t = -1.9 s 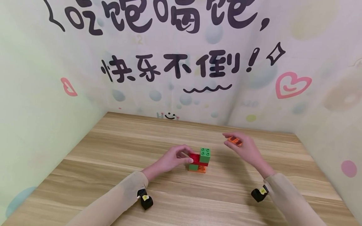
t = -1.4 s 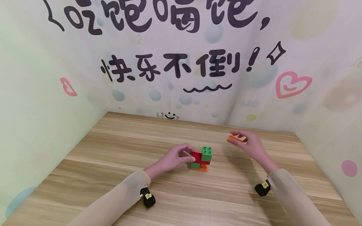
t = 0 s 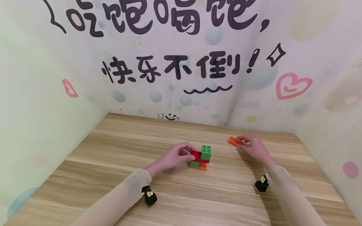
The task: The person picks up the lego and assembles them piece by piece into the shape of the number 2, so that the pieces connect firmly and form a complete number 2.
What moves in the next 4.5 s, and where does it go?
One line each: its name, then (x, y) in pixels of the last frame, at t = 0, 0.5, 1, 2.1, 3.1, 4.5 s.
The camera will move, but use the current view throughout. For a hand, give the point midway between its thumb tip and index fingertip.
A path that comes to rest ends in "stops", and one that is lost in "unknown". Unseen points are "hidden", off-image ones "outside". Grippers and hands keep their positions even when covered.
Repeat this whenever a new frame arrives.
flat orange lego plate: (236, 142) (236, 142) (235, 144) (235, 146) (231, 148) (234, 142)
right hand: (237, 142) (237, 144) (237, 144) (234, 141) (228, 145) (230, 142)

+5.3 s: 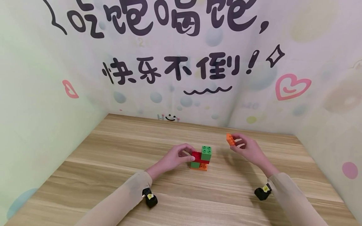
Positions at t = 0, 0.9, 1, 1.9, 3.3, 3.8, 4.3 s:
flat orange lego plate: (231, 140) (224, 136) (223, 136) (212, 138) (207, 140) (206, 142) (204, 143)
right hand: (229, 141) (224, 138) (223, 138) (215, 140) (210, 142) (208, 143) (207, 144)

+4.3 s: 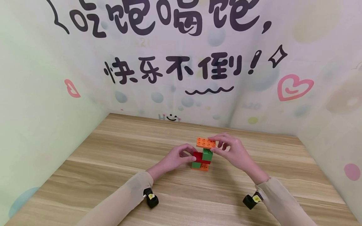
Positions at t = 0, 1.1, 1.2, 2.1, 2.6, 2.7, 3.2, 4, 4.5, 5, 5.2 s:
right hand: (209, 145) (207, 148) (207, 148) (207, 148) (208, 148) (208, 148) (208, 148) (208, 149) (207, 148) (212, 151) (213, 152)

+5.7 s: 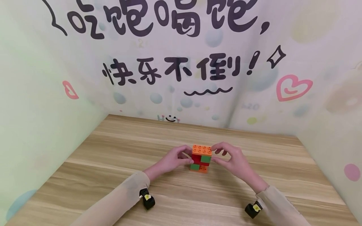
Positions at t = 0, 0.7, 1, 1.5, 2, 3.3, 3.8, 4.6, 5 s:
flat orange lego plate: (202, 150) (202, 150) (201, 149) (201, 143) (201, 140) (201, 138) (201, 139) (200, 143) (199, 146)
red, green and orange lego stack: (200, 162) (200, 162) (200, 162) (199, 157) (199, 155) (199, 154) (198, 155) (199, 158) (198, 159)
right hand: (211, 155) (210, 156) (210, 155) (208, 150) (207, 149) (207, 147) (206, 149) (205, 152) (205, 153)

